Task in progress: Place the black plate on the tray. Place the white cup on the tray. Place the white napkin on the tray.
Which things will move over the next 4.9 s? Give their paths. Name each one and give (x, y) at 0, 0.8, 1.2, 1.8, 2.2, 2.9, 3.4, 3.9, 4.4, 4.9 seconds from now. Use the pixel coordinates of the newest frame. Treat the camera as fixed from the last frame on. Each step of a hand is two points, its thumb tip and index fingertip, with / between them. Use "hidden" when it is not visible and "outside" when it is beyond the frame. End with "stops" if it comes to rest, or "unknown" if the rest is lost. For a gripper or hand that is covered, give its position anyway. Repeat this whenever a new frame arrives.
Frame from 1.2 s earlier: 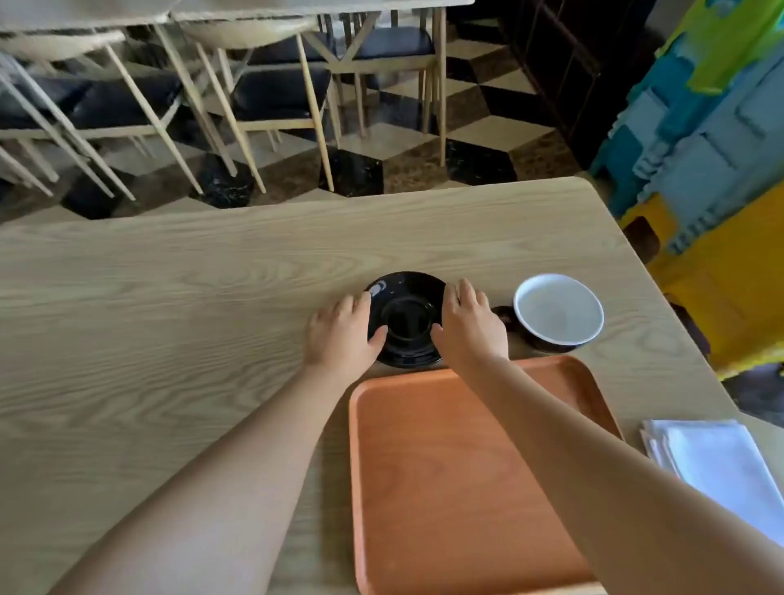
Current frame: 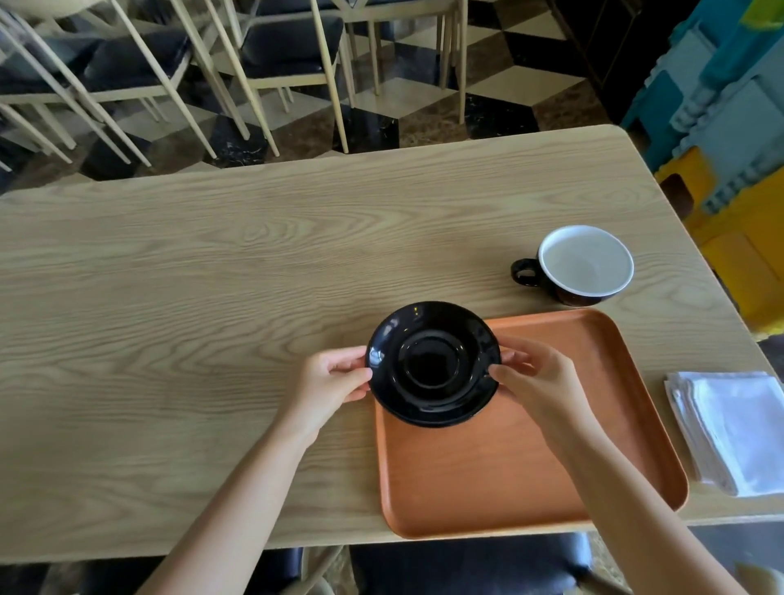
black saucer plate: (432, 363) (438, 384) (445, 384) stops
white cup with black exterior: (584, 265) (584, 265) (584, 265) (578, 265) (598, 299) (587, 327) (597, 329) stops
folded white napkin: (733, 431) (733, 431) (733, 431) (733, 431) (733, 431) (733, 431) (733, 431) (732, 433) (777, 429) (636, 442)
left hand: (368, 372)/(375, 344) (376, 378)/(374, 362) (518, 280)/(519, 230) (550, 293)/(541, 261) (560, 352)/(553, 314) (553, 376)/(545, 340) (718, 436)/(699, 369) (730, 521)/(703, 468) (732, 471)/(680, 396) (612, 495)/(613, 440)
right hand: (494, 371)/(484, 336) (503, 381)/(495, 363) (602, 299)/(613, 239) (603, 302)/(610, 269) (631, 349)/(635, 314) (620, 378)/(624, 340) (720, 425)/(731, 394) outside/(765, 419) outside (682, 460)/(656, 417)

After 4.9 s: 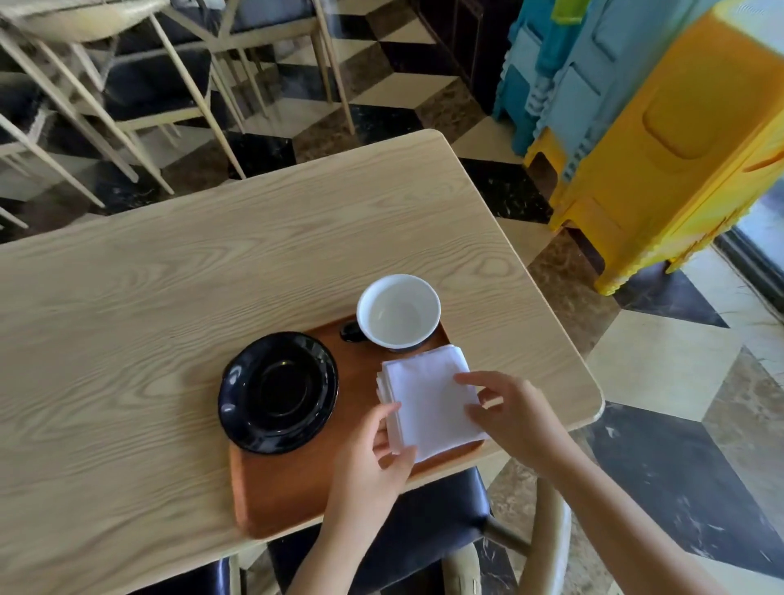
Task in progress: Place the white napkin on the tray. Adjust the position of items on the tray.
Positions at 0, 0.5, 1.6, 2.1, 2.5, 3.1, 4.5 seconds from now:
black saucer plate: (278, 391) (278, 391) (277, 393) (273, 424) stops
white cup with black exterior: (398, 313) (398, 313) (398, 313) (398, 313) (398, 313) (399, 312) (383, 330)
folded white napkin: (432, 401) (423, 411) stops
left hand: (416, 450)/(408, 404) (411, 472)/(402, 421) (269, 485)/(263, 451) (272, 529)/(266, 482) (273, 521)/(265, 482) (380, 338)/(358, 299) (421, 446)/(420, 404)
right hand: (470, 406)/(449, 376) (452, 443)/(444, 407) (345, 448)/(329, 415) (340, 475)/(329, 443) (346, 477)/(329, 445) (428, 322)/(430, 290) (444, 426)/(433, 379)

